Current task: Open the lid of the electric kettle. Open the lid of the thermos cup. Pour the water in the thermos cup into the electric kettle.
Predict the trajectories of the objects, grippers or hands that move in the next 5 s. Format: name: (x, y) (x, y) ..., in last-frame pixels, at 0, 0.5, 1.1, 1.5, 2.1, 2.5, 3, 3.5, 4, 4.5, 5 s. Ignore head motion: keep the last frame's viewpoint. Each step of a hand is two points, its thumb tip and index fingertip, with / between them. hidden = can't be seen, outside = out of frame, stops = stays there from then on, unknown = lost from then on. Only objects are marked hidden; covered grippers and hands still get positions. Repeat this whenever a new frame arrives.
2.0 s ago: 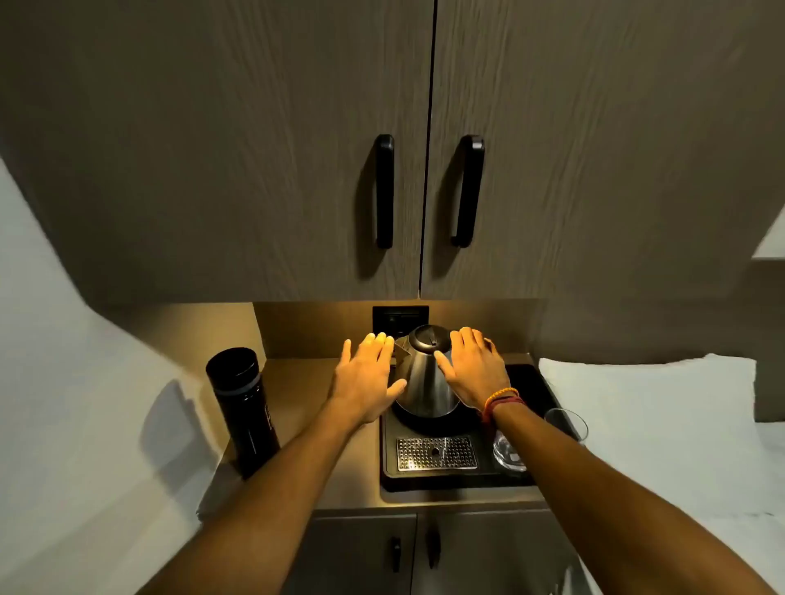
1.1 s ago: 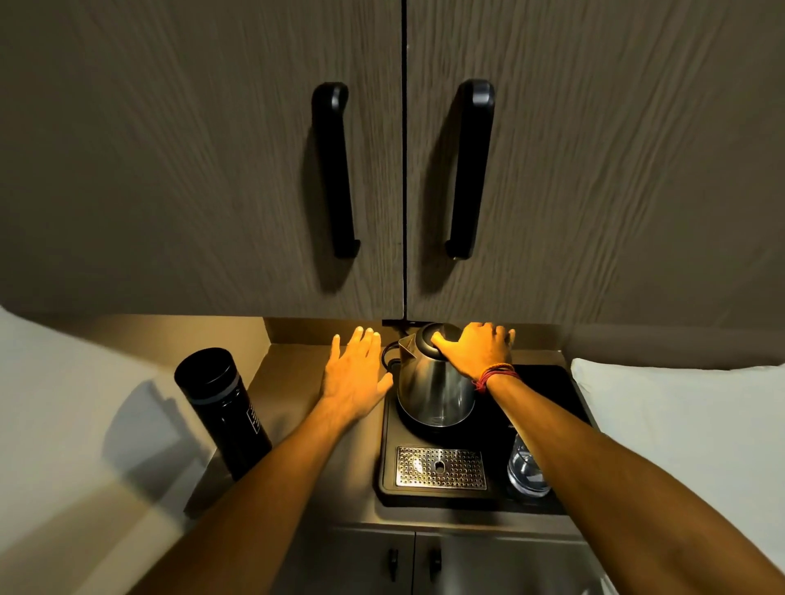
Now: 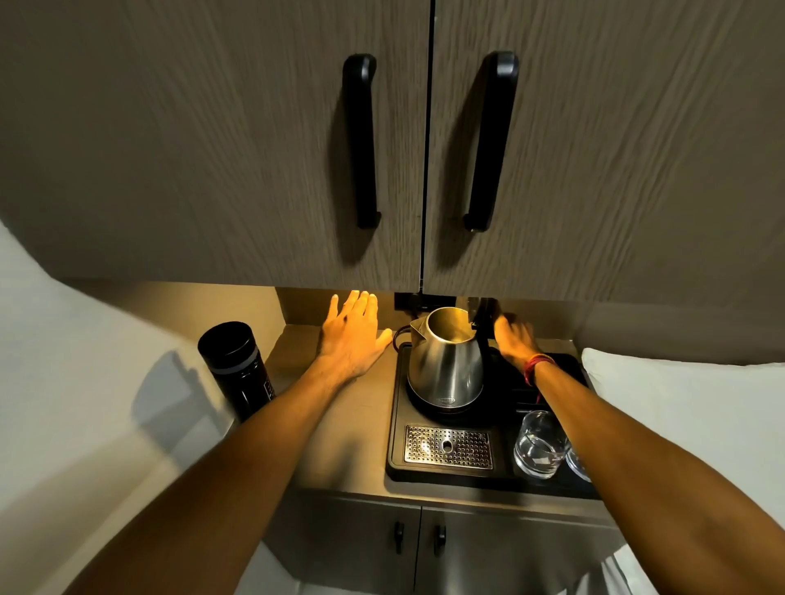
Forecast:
stainless steel electric kettle: (446, 362) (439, 357) (375, 373) (335, 383) stops
round black thermos lid: (227, 345) (227, 345) (230, 341) (232, 339) (235, 342) (247, 310) (338, 449) (332, 450) stops
left hand: (389, 328)/(370, 294) (361, 305)/(341, 286) (257, 295)/(236, 294) (238, 351)/(230, 313) (257, 350)/(231, 307) (283, 326)/(249, 298) (348, 464)/(337, 426) (277, 361)/(237, 330) (271, 401)/(240, 370) (282, 391)/(255, 364) (288, 385)/(263, 340)

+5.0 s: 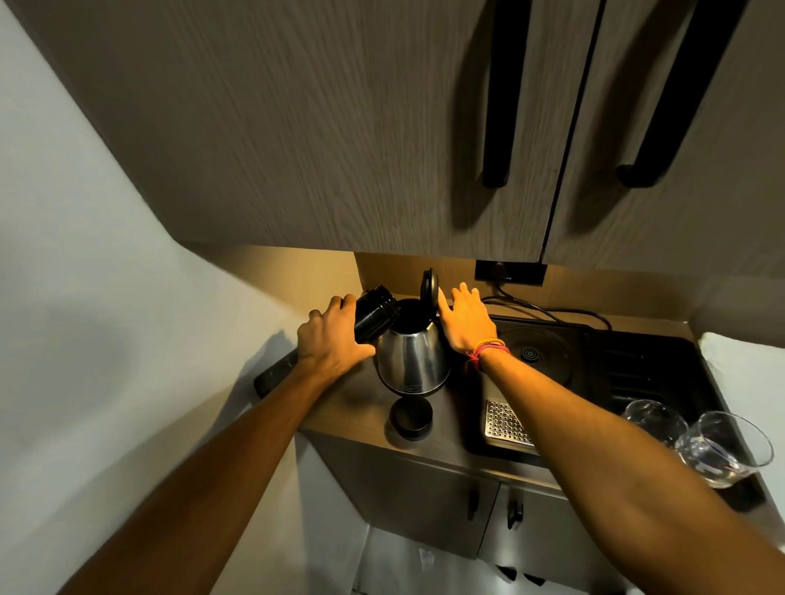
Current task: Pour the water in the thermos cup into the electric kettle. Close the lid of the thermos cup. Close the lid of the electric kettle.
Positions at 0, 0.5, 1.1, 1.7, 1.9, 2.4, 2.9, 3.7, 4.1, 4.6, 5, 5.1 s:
stainless steel electric kettle: (413, 351) (413, 351) (413, 351) (413, 351) (412, 350) (404, 350) (401, 353) (392, 357) stops
black thermos cup body: (326, 343) (323, 345) (323, 345) (351, 340) (336, 345) (324, 355) (326, 355) (326, 356) (325, 368) (329, 365) (327, 353) (327, 353)
round black thermos lid: (412, 416) (412, 416) (412, 416) (412, 416) (412, 416) (412, 416) (412, 416) (380, 371) (310, 307) (304, 303) (310, 305) (310, 305)
left hand: (372, 350)/(348, 305) (366, 352)/(347, 308) (364, 353)/(347, 310) (379, 333)/(348, 309) (359, 341)/(325, 317) (348, 353)/(311, 331) (355, 385)/(315, 378) (342, 358)/(290, 335) (340, 351)/(310, 333) (341, 351)/(308, 331) (385, 398)/(349, 383) (407, 386)/(374, 354)
right hand: (439, 302)/(451, 300) (442, 306)/(452, 288) (440, 314)/(443, 284) (441, 314)/(439, 283) (423, 314)/(426, 292) (389, 315)/(397, 291) (387, 329)/(394, 304) (364, 392)/(369, 349) (298, 328)/(298, 288) (281, 321)/(316, 299) (417, 313)/(434, 284) (439, 326)/(450, 295)

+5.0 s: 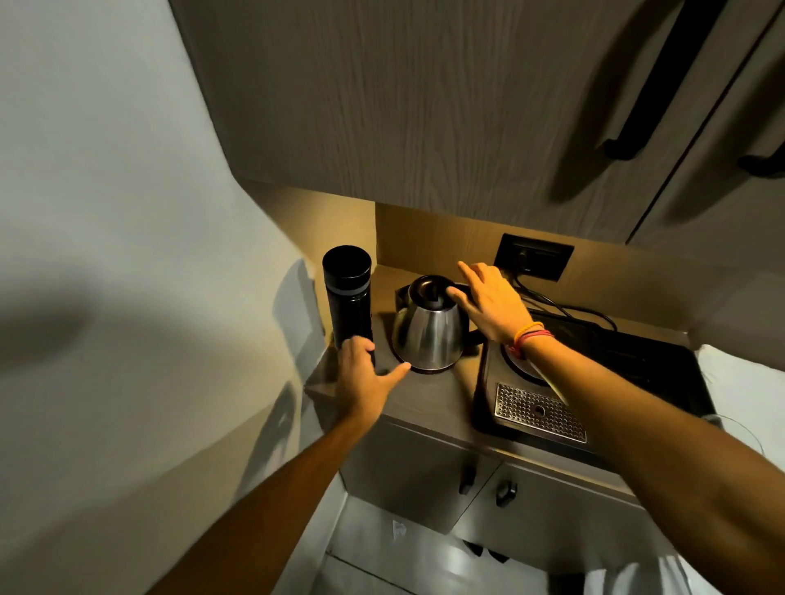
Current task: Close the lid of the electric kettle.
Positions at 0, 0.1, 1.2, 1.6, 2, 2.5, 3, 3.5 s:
stainless steel electric kettle: (430, 326) (430, 326) (444, 325) (471, 313) (540, 317) (570, 327) stops
left hand: (410, 367)/(374, 350) (433, 359)/(403, 324) (449, 325)/(424, 284) (474, 309)/(449, 262) (552, 312)/(524, 268) (593, 322)/(566, 278) (589, 324)/(571, 262) (587, 333)/(573, 284)
right hand: (452, 289)/(468, 263) (469, 305)/(481, 277) (482, 311)/(481, 300) (509, 293)/(510, 284) (587, 296)/(582, 284) (628, 314)/(624, 301) (639, 314)/(666, 278) (641, 340)/(652, 299)

